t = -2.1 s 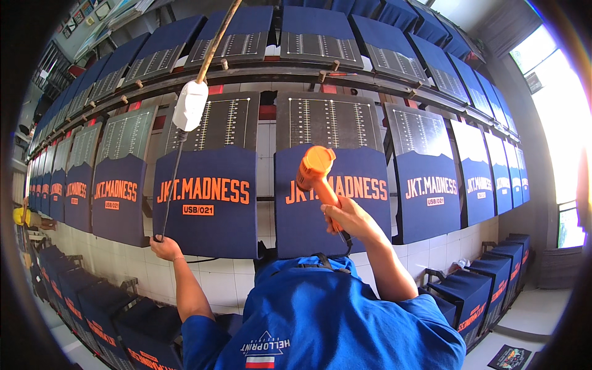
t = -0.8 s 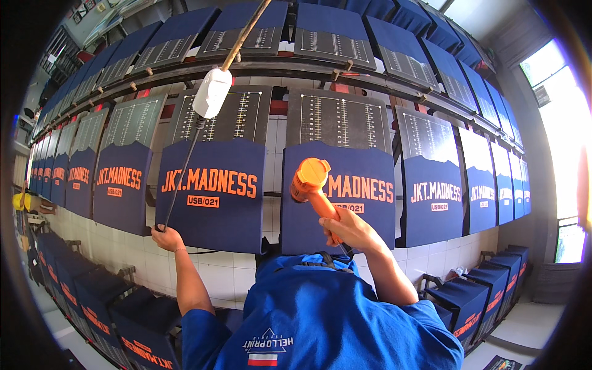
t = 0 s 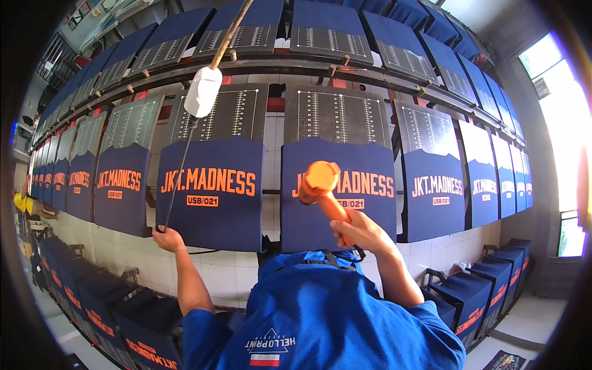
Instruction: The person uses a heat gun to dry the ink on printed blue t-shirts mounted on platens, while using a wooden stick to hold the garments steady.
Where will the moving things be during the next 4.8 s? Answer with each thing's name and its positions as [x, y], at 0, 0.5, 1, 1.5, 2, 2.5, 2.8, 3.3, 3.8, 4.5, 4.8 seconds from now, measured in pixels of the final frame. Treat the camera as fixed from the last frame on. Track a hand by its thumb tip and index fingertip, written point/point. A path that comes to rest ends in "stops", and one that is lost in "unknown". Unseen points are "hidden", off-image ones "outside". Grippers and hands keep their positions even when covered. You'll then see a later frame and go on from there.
orange heat gun: [322, 190] [354, 194] [358, 197] [371, 198] [387, 199] [374, 209] [344, 202] [252, 171] [240, 165] [248, 192] [234, 186]
power cord with white socket: [204, 92] [187, 91] [184, 87] [184, 87] [178, 85] [145, 100] [85, 101] [76, 122] [160, 120] [139, 99] [160, 109]
left hand: [158, 225]/[153, 228] [160, 222]/[154, 225] [157, 222]/[153, 225] [158, 221]/[152, 223] [155, 226]/[147, 226] [138, 243]/[127, 241] [103, 236]/[97, 236] [93, 225]/[95, 226] [108, 222]/[114, 227] stops
right hand: [333, 222]/[337, 227] [357, 227]/[359, 232] [364, 229]/[364, 235] [374, 229]/[374, 233] [384, 230]/[383, 234] [374, 237]/[371, 242] [339, 234]/[338, 237] [243, 199]/[247, 205] [233, 192]/[238, 199] [240, 220]/[246, 222] [228, 217]/[234, 222]

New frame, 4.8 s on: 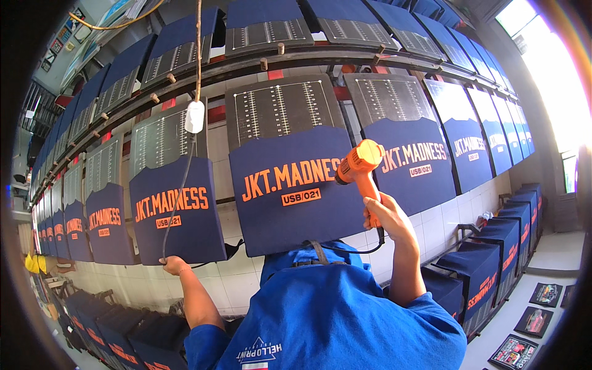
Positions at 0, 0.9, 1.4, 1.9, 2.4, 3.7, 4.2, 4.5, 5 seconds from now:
orange heat gun: [362, 169] [346, 149] [345, 160] [340, 167] [327, 148] [309, 150] [305, 174] [301, 166] [294, 172]
power cord with white socket: [194, 117] [170, 109] [200, 122] [182, 111] [192, 113] [153, 160] [145, 143] [156, 147] [152, 144]
left hand: [159, 259]/[169, 261] [160, 260]/[169, 262] [160, 260]/[170, 261] [160, 259]/[169, 262] [159, 257]/[158, 268] [143, 255]/[143, 261] stops
right hand: [366, 198]/[365, 203] [348, 177]/[347, 183] [349, 191]/[351, 198] [346, 198]/[348, 204] [331, 174]/[332, 183] [310, 180]/[312, 186] [311, 205]/[315, 211] [305, 197]/[308, 203] [303, 202]/[308, 210]

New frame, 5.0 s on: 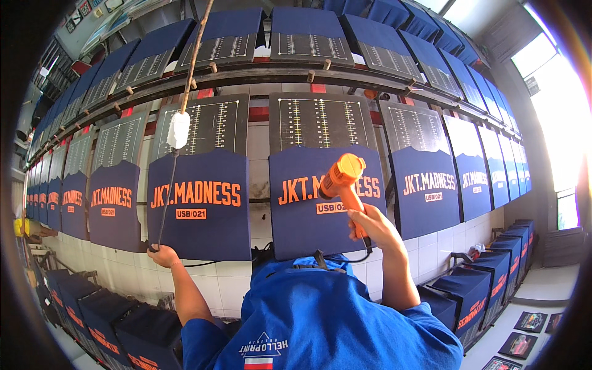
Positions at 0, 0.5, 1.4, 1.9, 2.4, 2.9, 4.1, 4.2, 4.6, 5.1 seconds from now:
orange heat gun: [344, 182] [332, 165] [318, 165] [302, 168] [311, 188] [294, 190] [341, 199] [341, 198] [336, 201] [348, 199]
power cord with white socket: [179, 129] [183, 134] [196, 130] [191, 123] [193, 126] [196, 129] [185, 129] [181, 127] [174, 125] [173, 121]
right hand: [350, 211]/[350, 218] [337, 192]/[337, 198] [321, 195]/[323, 201] [308, 200]/[314, 205] [320, 221]/[324, 223] [305, 220]/[310, 224] [345, 230]/[347, 233] [346, 228]/[347, 232] [343, 232]/[345, 235] [353, 231]/[354, 235]

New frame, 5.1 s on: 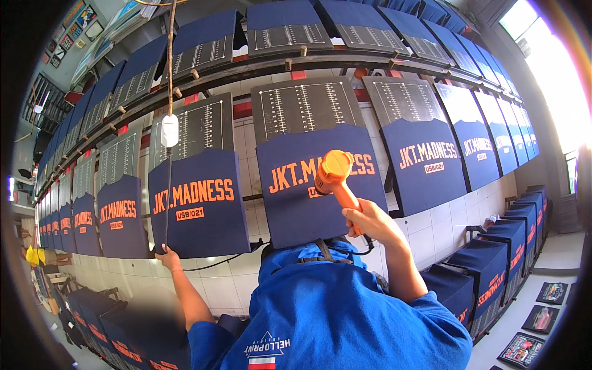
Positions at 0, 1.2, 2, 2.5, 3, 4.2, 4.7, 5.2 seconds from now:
orange heat gun: [335, 179] [370, 182] [217, 175] [219, 176] [217, 181] [202, 176] [193, 174] [198, 193]
power cord with white socket: [169, 130] [191, 127] [99, 180] [130, 169] [119, 168] [122, 170] stops
left hand: [162, 242]/[154, 253] [184, 251]/[192, 258] [111, 250]/[114, 254] [120, 246]/[119, 252] stops
right hand: [344, 211]/[347, 215] [374, 212]/[371, 215] [215, 203]/[221, 207] [215, 200]/[222, 206] [214, 206]/[221, 213] [201, 201]/[208, 208] [192, 200]/[200, 206] [197, 220]/[205, 228]

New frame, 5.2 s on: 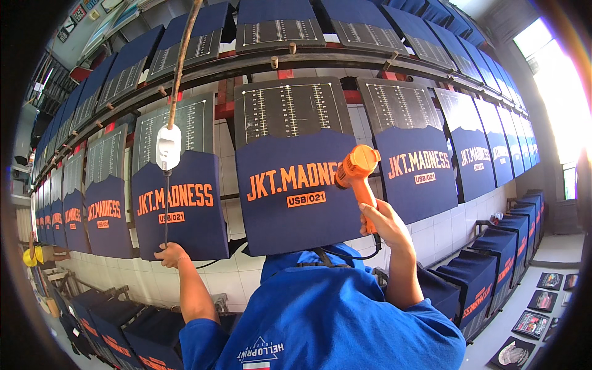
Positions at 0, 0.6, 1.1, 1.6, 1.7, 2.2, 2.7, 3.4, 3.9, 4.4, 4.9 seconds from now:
orange heat gun: [358, 175] [344, 151] [339, 163] [331, 178] [327, 175] [320, 157] [314, 174] [303, 159] [291, 164] [279, 184] [268, 166]
power cord with white socket: [167, 147] [196, 152] [196, 140] [202, 134] [205, 136] [213, 136] [220, 138] [224, 132] [228, 132] [227, 131] [232, 132]
right hand: [361, 204]/[361, 212] [344, 176]/[343, 184] [338, 192]/[337, 199] [332, 208]/[331, 215] [330, 206]/[329, 212] [322, 186]/[321, 193] [319, 204]/[319, 211] [303, 189]/[304, 196] [294, 196]/[295, 202] [287, 217]/[291, 224] [275, 198]/[279, 204]

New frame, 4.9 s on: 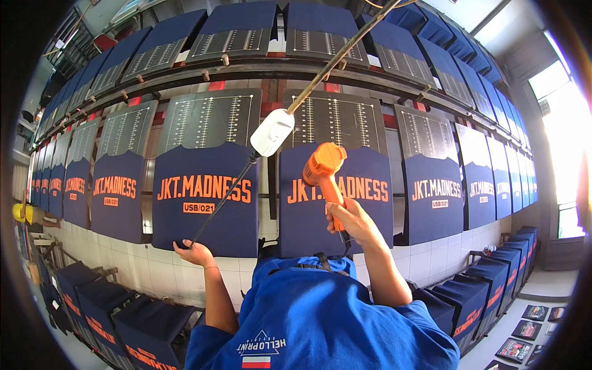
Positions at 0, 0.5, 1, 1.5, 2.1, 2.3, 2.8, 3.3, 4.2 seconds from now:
orange heat gun: [326, 173] [316, 176] [317, 194] [306, 194] [313, 170] [309, 181] [353, 199] [350, 203] [371, 202]
power cord with white socket: [272, 132] [279, 133] [279, 131] [279, 130] [280, 128] [281, 130] [266, 131] [259, 129] [247, 125]
right hand: [330, 203]/[329, 210] [321, 209]/[323, 215] [327, 225]/[330, 231] [314, 225]/[320, 232] [317, 200]/[319, 208] [317, 211]/[321, 219] [355, 230]/[355, 235] [355, 233]/[355, 240] [373, 231]/[371, 237]

